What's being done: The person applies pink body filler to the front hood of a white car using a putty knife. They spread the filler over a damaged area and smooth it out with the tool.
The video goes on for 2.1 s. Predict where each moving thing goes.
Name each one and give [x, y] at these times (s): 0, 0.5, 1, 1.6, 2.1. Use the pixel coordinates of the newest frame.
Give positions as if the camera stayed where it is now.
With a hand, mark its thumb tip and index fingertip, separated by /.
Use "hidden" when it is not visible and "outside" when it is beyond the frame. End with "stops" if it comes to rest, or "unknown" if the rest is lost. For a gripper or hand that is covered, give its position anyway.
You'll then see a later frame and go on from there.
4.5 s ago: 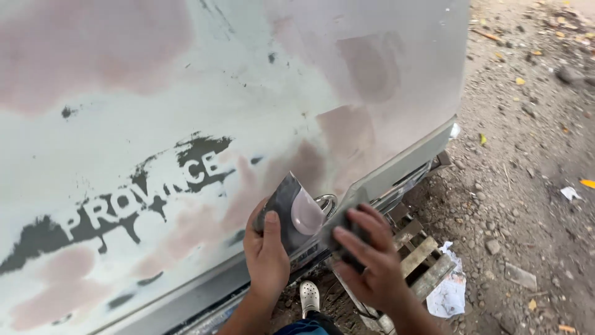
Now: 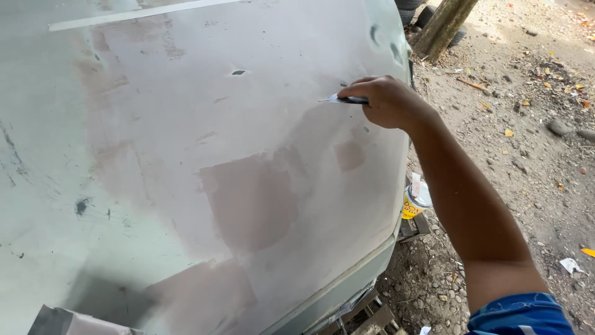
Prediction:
dark putty knife: [346, 99] [338, 113] [425, 222] outside outside
right hand: [369, 101]/[339, 95] [360, 119]/[332, 112] [433, 238]/[428, 196] outside outside

